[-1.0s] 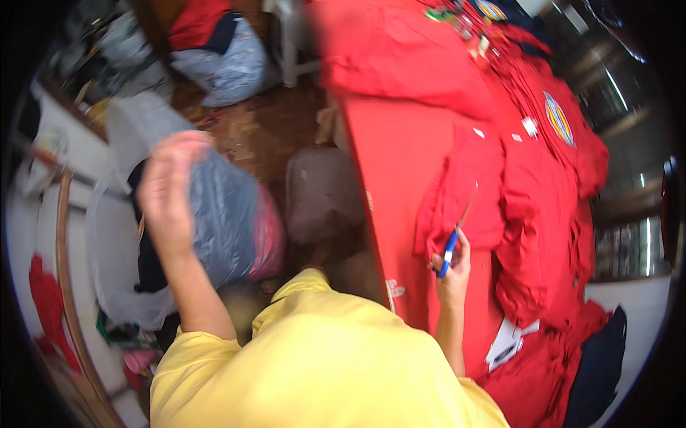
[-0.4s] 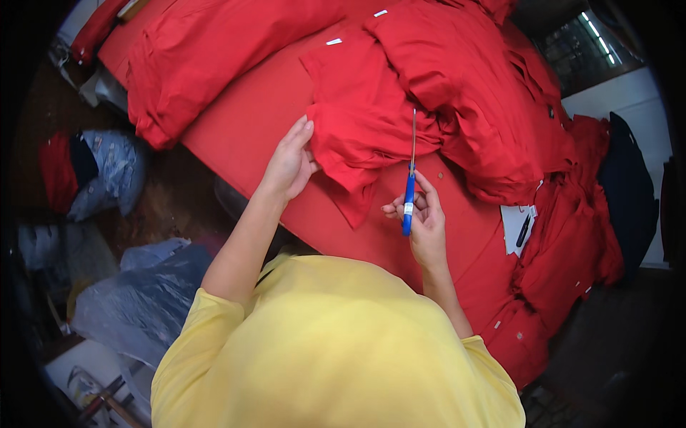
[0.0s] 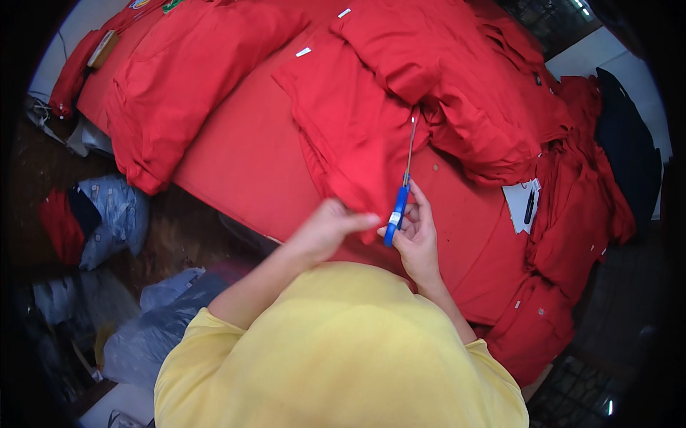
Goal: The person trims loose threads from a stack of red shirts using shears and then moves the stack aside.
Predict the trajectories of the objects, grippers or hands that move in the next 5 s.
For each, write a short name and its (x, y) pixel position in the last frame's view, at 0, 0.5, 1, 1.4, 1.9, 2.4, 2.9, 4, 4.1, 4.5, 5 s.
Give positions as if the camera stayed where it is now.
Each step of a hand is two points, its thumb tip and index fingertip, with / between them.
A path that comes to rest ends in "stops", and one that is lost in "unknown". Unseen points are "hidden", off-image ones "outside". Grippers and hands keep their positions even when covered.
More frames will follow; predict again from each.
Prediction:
blue-handled shears: (405, 185) (468, 218) (532, 152) (490, 151) (371, 152) (369, 154) (371, 153) (375, 171) (363, 179) (432, 203) (461, 226)
red shirt with white tag: (348, 128) (378, 142) (438, 77) (440, 83) stops
red shirt with white tag: hidden (352, 136) (352, 136) (352, 136) (352, 136) (352, 136) (352, 136) (348, 134) (350, 131) (371, 135) (389, 143)
left hand: (365, 211)/(371, 207) (290, 86)/(305, 82) (357, 5)/outside (313, 156)/(297, 157) (326, 168)/(308, 160) (324, 165)/(308, 159) (323, 164)/(308, 158) (313, 153)/(328, 149) (337, 183)/(355, 183) (376, 173)/(390, 175) (309, 43)/(329, 50)
right hand: (387, 227)/(409, 184) (456, 253)/(469, 213) (524, 149)/(534, 147) (473, 171)/(488, 149) (375, 185)/(377, 155) (374, 184)/(376, 155) (375, 185)/(376, 156) (356, 208)/(382, 174) (344, 217)/(379, 177) (397, 238)/(433, 200) (439, 266)/(465, 220)

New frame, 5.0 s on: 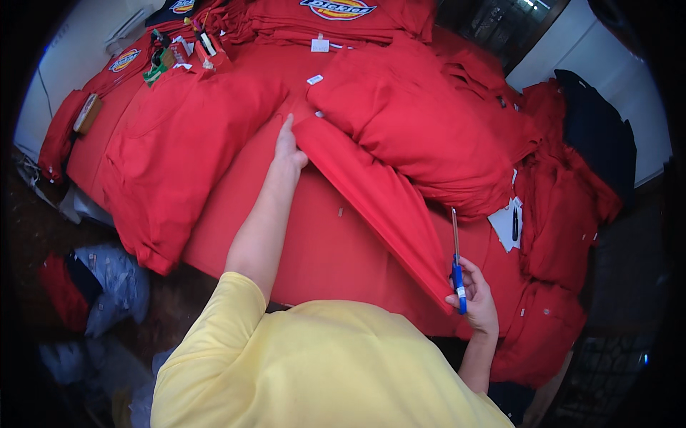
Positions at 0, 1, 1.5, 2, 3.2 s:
blue-handled shears: (457, 263) (508, 240) (572, 270) (514, 165) (516, 229)
red shirt with white tag: (381, 201) (372, 191) (367, 215) (416, 157) (418, 174)
left hand: (294, 114)/(311, 117) (256, 130)/(255, 132) (189, 131)/(192, 119) (365, 116)/(352, 99) (456, 167)/(454, 131)
right hand: (444, 301)/(458, 256) (486, 274)/(507, 241) (551, 300)/(568, 265) (500, 179)/(516, 172) (517, 241)/(521, 237)

